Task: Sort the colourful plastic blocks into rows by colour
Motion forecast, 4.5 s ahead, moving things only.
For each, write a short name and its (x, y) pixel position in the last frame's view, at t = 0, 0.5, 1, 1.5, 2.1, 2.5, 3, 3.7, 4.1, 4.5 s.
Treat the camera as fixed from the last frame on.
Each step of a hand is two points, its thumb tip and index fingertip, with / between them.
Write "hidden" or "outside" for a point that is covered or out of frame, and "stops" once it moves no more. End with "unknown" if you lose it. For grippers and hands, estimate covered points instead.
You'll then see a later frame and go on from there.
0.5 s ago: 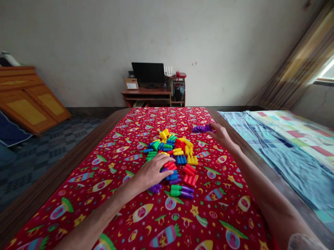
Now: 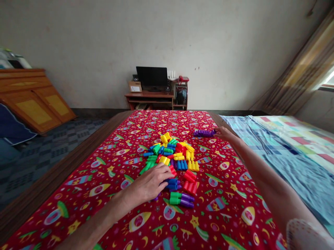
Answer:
blue block: (173, 184) (175, 175) (172, 170) (200, 141) stops
blue block: hidden hidden hidden hidden hidden hidden hidden (166, 181) (198, 136) (206, 141)
left hand: (168, 181)/(175, 181) (170, 176)/(171, 174) (171, 171)/(173, 168) (161, 185)/(170, 175) (166, 167)/(169, 156) (157, 153)/(156, 148) (159, 156)/(157, 145) (171, 172)/(158, 140) (158, 154)/(155, 139) (153, 152)/(154, 143)
right hand: (214, 135)/(214, 134) (213, 133)/(211, 131) (172, 176)/(171, 174) (201, 139)/(201, 145) (185, 148)/(184, 151) (175, 169)/(181, 171) (169, 167)/(170, 169) (171, 184)/(160, 177) (199, 143)/(197, 135) (208, 145)/(205, 140)

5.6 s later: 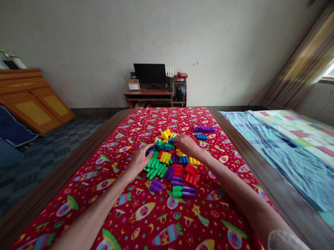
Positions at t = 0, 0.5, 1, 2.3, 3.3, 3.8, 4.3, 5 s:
blue block: (172, 142) (174, 138) (210, 130) (212, 138) stops
blue block: (150, 151) (154, 148) (153, 149) (160, 144) (161, 143) (202, 123) (218, 137) (218, 138)
left hand: (153, 151)/(155, 145) (157, 151)/(159, 143) (157, 151)/(156, 149) (157, 142)/(155, 140) (160, 144)/(158, 143) (158, 148)/(158, 143) unknown
right hand: (176, 144)/(172, 143) (177, 141)/(176, 140) (210, 126)/(211, 131) (170, 146)/(168, 143) (173, 144)/(174, 146) (204, 126)/(204, 131) (222, 138)/(221, 142) (174, 152)/(164, 142)

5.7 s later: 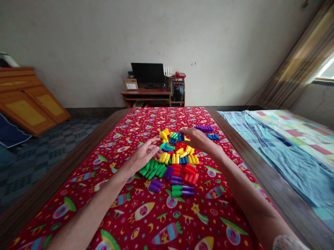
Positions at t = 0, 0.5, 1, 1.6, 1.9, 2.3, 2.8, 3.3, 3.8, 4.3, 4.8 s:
blue block: (181, 137) (191, 133) (194, 134) (197, 136) stops
blue block: hidden (170, 148) (170, 148) (170, 148) (170, 148) (170, 148) (165, 146) (162, 143) (187, 134) (205, 129) hidden
left hand: (162, 148)/(161, 141) (159, 147)/(161, 146) (159, 149)/(161, 149) (159, 150)/(161, 151) (157, 150)/(159, 150) (151, 149)/(155, 147) (155, 154)/(161, 148) (162, 151)/(164, 149) (162, 152)/(161, 155) (158, 148)/(161, 150) (158, 149)/(161, 151)
right hand: (183, 144)/(180, 137) (199, 132)/(198, 133) unknown

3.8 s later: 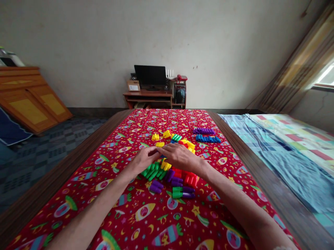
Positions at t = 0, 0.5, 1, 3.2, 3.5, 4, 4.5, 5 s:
blue block: (189, 136) (206, 131) hidden hidden hidden hidden hidden hidden
blue block: (185, 162) (185, 162) (185, 162) (185, 162) (185, 162) (185, 162) (185, 156) (205, 134)
left hand: (163, 153)/(163, 156) (160, 149)/(162, 151) (160, 149)/(163, 152) (157, 150)/(160, 151) (156, 149)/(159, 151) (162, 158)/(165, 156) (164, 161)/(161, 160) (161, 158)/(162, 159)
right hand: (162, 159)/(156, 153) (205, 134)/(205, 133) (203, 135)/(206, 138) unknown

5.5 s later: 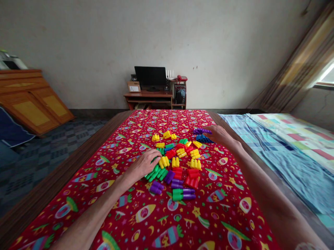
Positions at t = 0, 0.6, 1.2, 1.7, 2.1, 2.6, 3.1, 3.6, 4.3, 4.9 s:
blue block: (170, 147) (167, 149) (169, 144) (217, 136) (217, 138) (222, 140) stops
left hand: (159, 157)/(162, 159) (150, 153)/(154, 153) (150, 154)/(154, 154) (150, 154)/(153, 154) (149, 154)/(153, 155) (149, 154)/(154, 154) (149, 154)/(154, 154) (149, 154)/(154, 155) (149, 154)/(154, 155) (161, 166)/(162, 162)
right hand: (205, 134)/(203, 131) (166, 153)/(166, 150) (173, 147)/(168, 142) (220, 138)/(215, 135) (222, 138)/(215, 135) (224, 140)/(219, 141) (224, 143)/(221, 144) (224, 141)/(218, 140) (179, 190)/(177, 184) (191, 199)/(182, 194)

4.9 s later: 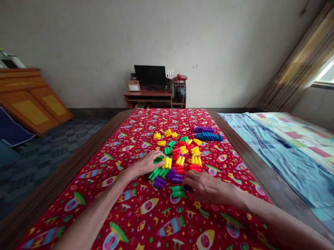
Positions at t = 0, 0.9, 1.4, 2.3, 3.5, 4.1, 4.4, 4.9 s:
purple block: (189, 188) (208, 149) (208, 149) (208, 150) (210, 127) hidden hidden hidden
yellow block: (167, 162) (157, 154) stops
left hand: (163, 163)/(164, 158) (156, 153)/(154, 152) stops
right hand: (192, 192)/(183, 188) (209, 154)/(209, 153) (203, 143)/(201, 146) (181, 157)/(175, 154) (211, 128)/(205, 126) (199, 129)/(195, 129) (179, 164)/(174, 162) (179, 162)/(185, 159)

